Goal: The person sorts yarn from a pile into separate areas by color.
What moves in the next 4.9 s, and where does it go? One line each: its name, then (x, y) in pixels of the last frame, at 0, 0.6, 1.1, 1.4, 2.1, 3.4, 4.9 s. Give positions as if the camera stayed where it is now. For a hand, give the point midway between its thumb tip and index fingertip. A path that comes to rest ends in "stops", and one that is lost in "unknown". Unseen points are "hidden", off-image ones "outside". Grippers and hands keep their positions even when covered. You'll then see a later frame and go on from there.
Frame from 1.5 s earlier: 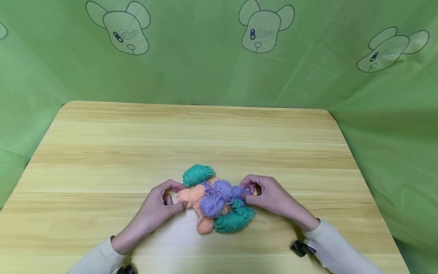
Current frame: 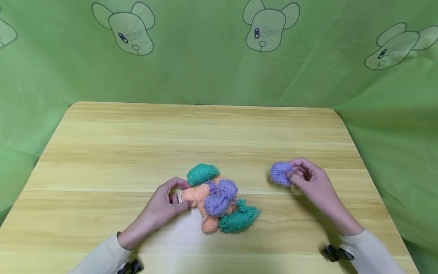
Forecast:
small purple yarn bundle: (281, 174) (298, 171) (310, 170) (315, 172) (318, 174) stops
small peach yarn ball: (191, 196) (192, 195) (191, 196) (191, 196) (190, 196) (173, 191) (123, 166)
left hand: (202, 196) (202, 196) (202, 196) (203, 196) (201, 197) (183, 191) (133, 166)
right hand: (297, 170) (314, 170) (326, 170) (331, 172) (335, 173) (333, 157) (285, 158)

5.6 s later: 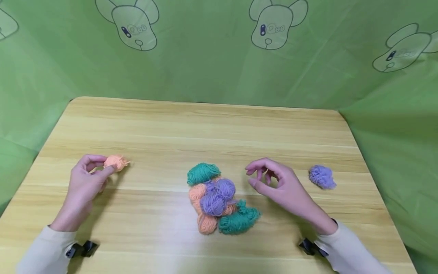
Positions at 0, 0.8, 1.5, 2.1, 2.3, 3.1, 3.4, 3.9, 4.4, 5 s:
large purple yarn skein: (218, 197) (218, 197) (216, 197) (218, 197) (219, 197) (222, 193) (225, 187) (237, 176) (252, 171) (273, 169)
left hand: (124, 163) (122, 167) (122, 170) (118, 167) (116, 165) (128, 166) (139, 169) (156, 173) (174, 183) (186, 186)
right hand: (259, 176) (240, 183) (237, 186) (240, 189) (243, 188) (246, 182) (250, 178) (262, 167) (276, 164) (297, 164)

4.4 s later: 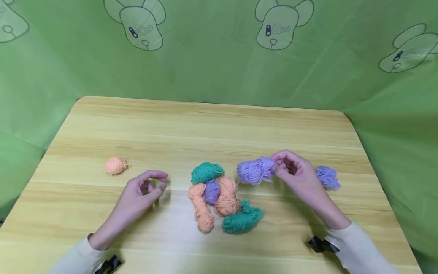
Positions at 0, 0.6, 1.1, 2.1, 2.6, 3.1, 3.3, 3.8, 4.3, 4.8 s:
large purple yarn skein: (256, 171) (276, 168) (293, 169) (310, 175) (309, 176) stops
long thin peach yarn skein: (201, 208) (201, 208) (201, 208) (201, 208) (201, 208) (200, 210) (202, 211) (197, 209) (191, 204) (179, 195)
left hand: (178, 182) (190, 185) (198, 188) (204, 189) (205, 191) (204, 195) (204, 196) (198, 195) (189, 191) (177, 185)
right hand: (280, 164) (302, 165) (318, 167) (335, 172) (334, 173) (334, 170) (334, 168) (332, 166) (320, 158) (302, 156)

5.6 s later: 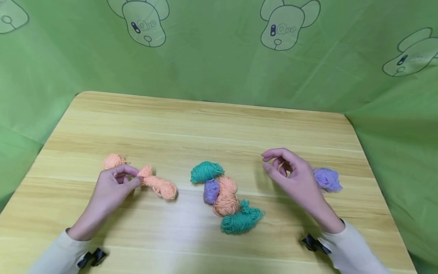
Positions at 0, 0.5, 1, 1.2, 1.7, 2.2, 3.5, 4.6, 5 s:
long thin peach yarn skein: (157, 184) (140, 179) (132, 177) (131, 177) (123, 174) (119, 172) (123, 170) stops
small purple yarn ball: (211, 191) (211, 191) (211, 191) (211, 191) (211, 191) (210, 192) (206, 192) (212, 186) (222, 181)
left hand: (153, 178) (136, 177) (126, 178) (124, 179) (117, 177) (112, 177) (105, 172) (137, 168) (160, 175)
right hand: (273, 162) (255, 170) (237, 180) (233, 182) (225, 186) (222, 186) (229, 188) (234, 182) (244, 178)

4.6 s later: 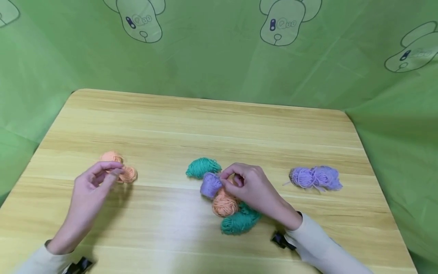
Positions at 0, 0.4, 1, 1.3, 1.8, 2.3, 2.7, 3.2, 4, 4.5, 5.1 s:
small purple yarn ball: (211, 186) (221, 180) (241, 176) (252, 176) (270, 178) (284, 180) (298, 183) (309, 190) (317, 195) stops
left hand: (134, 168) (157, 174) (184, 187) (197, 191) (215, 197) (224, 198) (230, 199) (231, 199) (228, 198) stops
right hand: (233, 181) (243, 177) (265, 174) (275, 174) (294, 178) (308, 182) (322, 185) (333, 192) (340, 198) stops

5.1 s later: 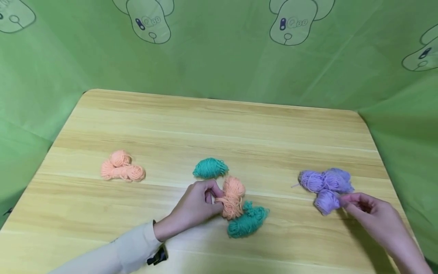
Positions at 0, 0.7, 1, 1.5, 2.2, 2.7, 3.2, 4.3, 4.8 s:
large peach yarn skein: (232, 198) (230, 195) (224, 190) (216, 183) (196, 169) (172, 163) (150, 159) (133, 156) (135, 156)
green yarn skein with knotted end: (247, 222) (247, 222) (247, 222) (247, 222) (247, 222) (247, 222) (247, 222) (236, 219) (235, 218)
left hand: (232, 202) (228, 199) (225, 195) (216, 188) (196, 176) (172, 169) (151, 164) (133, 157) (135, 155)
right hand: (349, 200) (355, 190) (349, 186) (334, 179) (299, 184) (280, 197) (263, 209) (256, 211) (255, 210)

